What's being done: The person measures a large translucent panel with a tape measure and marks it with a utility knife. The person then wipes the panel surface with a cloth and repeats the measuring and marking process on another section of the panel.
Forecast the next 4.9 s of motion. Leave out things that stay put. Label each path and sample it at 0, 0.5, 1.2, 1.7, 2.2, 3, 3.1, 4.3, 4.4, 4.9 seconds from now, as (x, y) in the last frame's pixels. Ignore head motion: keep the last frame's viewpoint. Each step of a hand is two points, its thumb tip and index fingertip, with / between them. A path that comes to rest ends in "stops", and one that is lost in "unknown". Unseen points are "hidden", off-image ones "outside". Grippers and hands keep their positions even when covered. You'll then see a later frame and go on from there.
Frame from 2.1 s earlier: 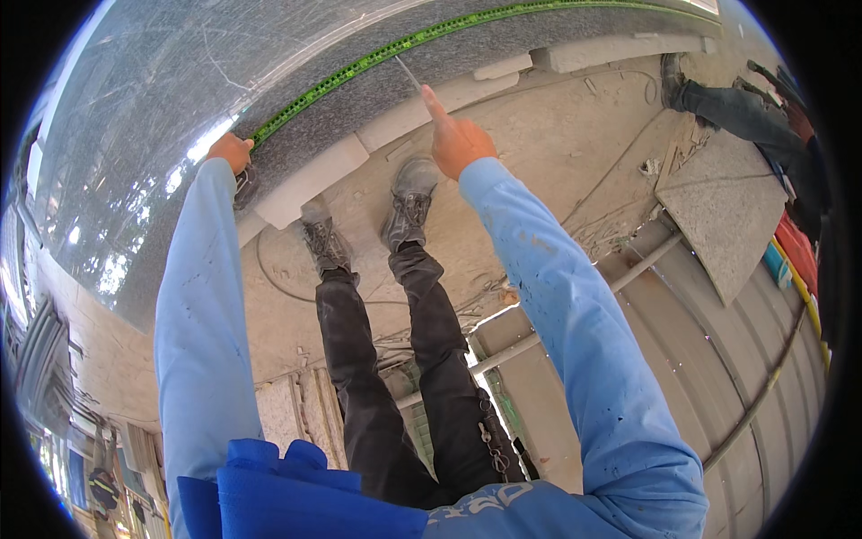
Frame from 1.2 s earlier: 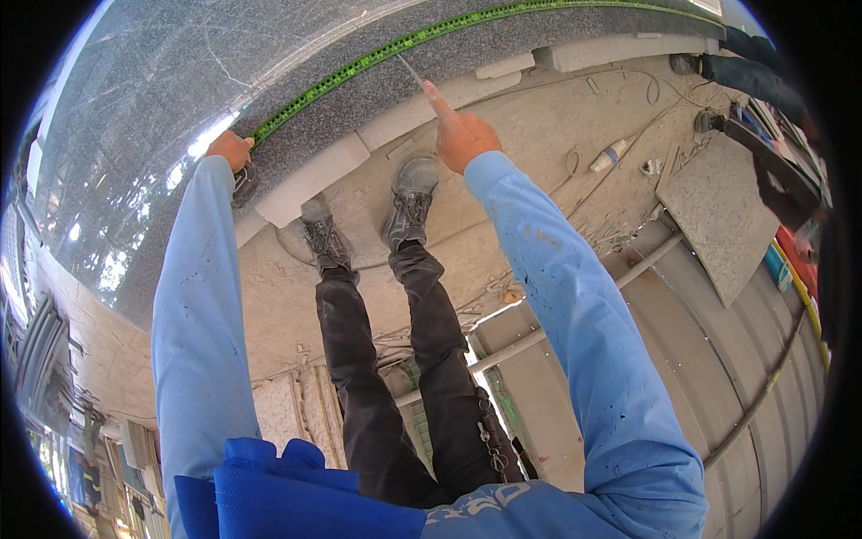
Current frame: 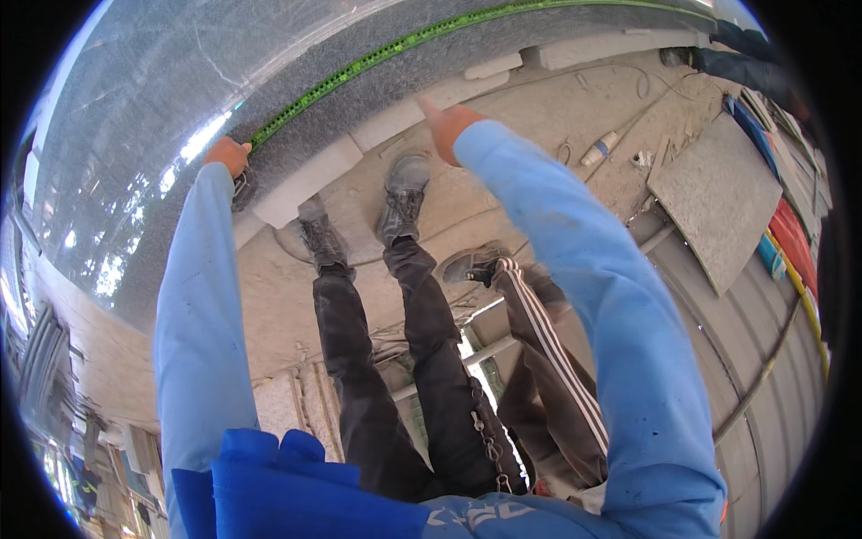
green-bladed tape measure: (242, 187) (241, 190) (243, 188) (251, 188) (282, 326) (363, 386) (335, 405) hidden hidden (752, 119)
thin metal marking knife: (415, 94) (402, 78) (400, 77) (514, 165) (518, 370) (559, 335) (548, 307) (726, 274) (722, 275) (754, 222)
left hand: (248, 147)/(236, 159) (247, 149)/(237, 162) (249, 149)/(236, 159) (247, 146)/(236, 153) (292, 284)/(286, 275) (393, 361)/(380, 346) (356, 384)/(342, 369) unknown
right hand: (453, 139)/(427, 102) (442, 128)/(419, 86) (442, 121)/(417, 84) (541, 198)/(522, 165) (522, 390)/(523, 366) (540, 348)/(556, 326) (534, 322)/(546, 299) (725, 280)/(722, 277) (721, 277)/(719, 274) (694, 232)/(691, 227)

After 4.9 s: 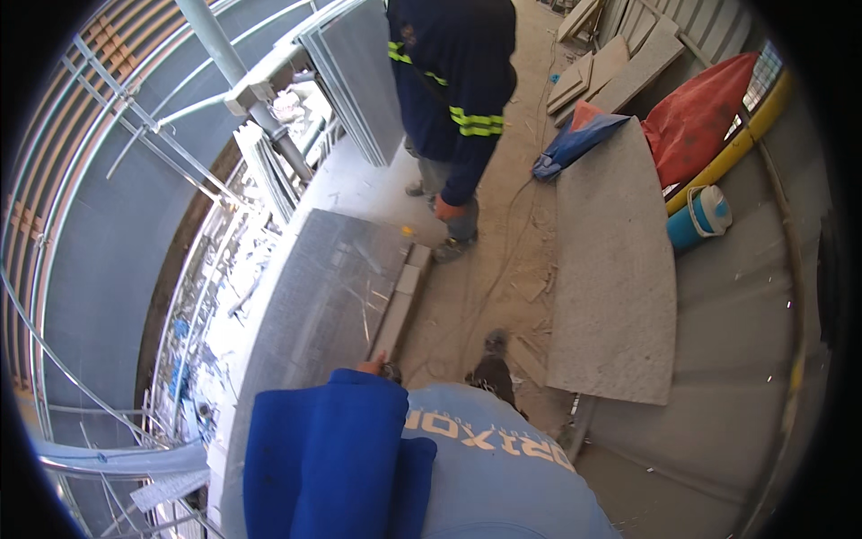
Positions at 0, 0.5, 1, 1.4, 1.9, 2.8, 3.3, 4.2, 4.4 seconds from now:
green-bladed tape measure: (389, 373) (439, 303) (408, 226) (340, 131) (271, 76) (260, 76) (260, 76) hidden hidden
thin metal marking knife: (549, 372) (563, 256) (414, 204) (342, 112) hidden hidden hidden (382, 326) (313, 392)
left hand: (389, 352)/(376, 362) (425, 274)/(422, 292) (381, 220)/(386, 229) (321, 251)/(328, 257) (398, 285)/(407, 297) (585, 269)/(594, 266) (567, 343)/(570, 342) (558, 411)/(563, 413) (471, 515)/(476, 512)
right hand: (527, 442)/(537, 431) (565, 260)/(571, 254) (406, 220)/(404, 221) (339, 127)/(351, 131) (269, 74)/(282, 73) (415, 178)/(409, 180) (362, 163)/(357, 160) (395, 325)/(391, 319) (308, 374)/(310, 369)

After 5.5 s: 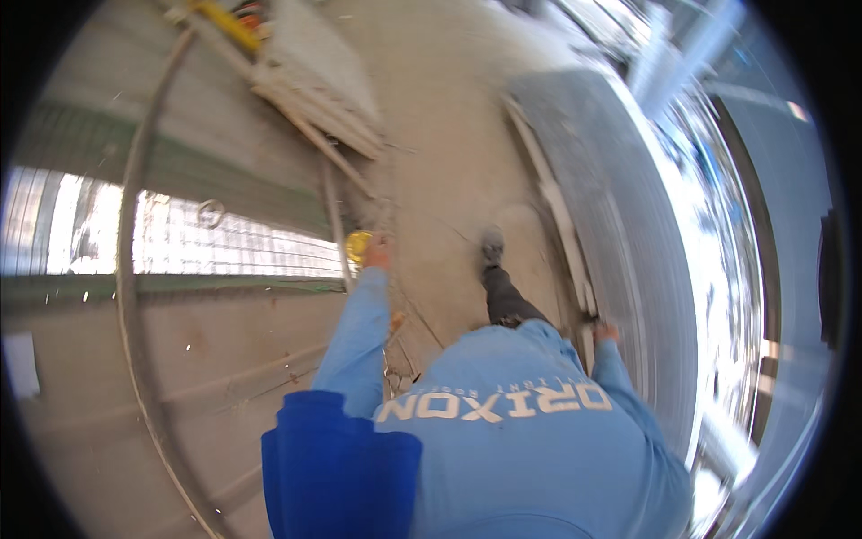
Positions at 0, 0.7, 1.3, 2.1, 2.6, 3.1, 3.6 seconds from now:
thin metal marking knife: (593, 321) (556, 122) (531, 132) (495, 147) (550, 213) (554, 251) (519, 297)
long metal straightedge bar: (285, 105) (285, 105) (246, 92) (255, 90) outside (599, 58) (642, 152)
left hand: (406, 241)/(402, 237) (274, 112)/(268, 123) (239, 62)/(233, 74) (224, 40)/(238, 48) outside outside/(658, 9) (723, 99)/(718, 125)
right hand: (605, 332)/(611, 327) (569, 133)/(571, 134) (515, 196)/(523, 202) (485, 158)/(491, 166) (533, 216)/(541, 225) (530, 230)/(554, 258) (506, 271)/(513, 293)

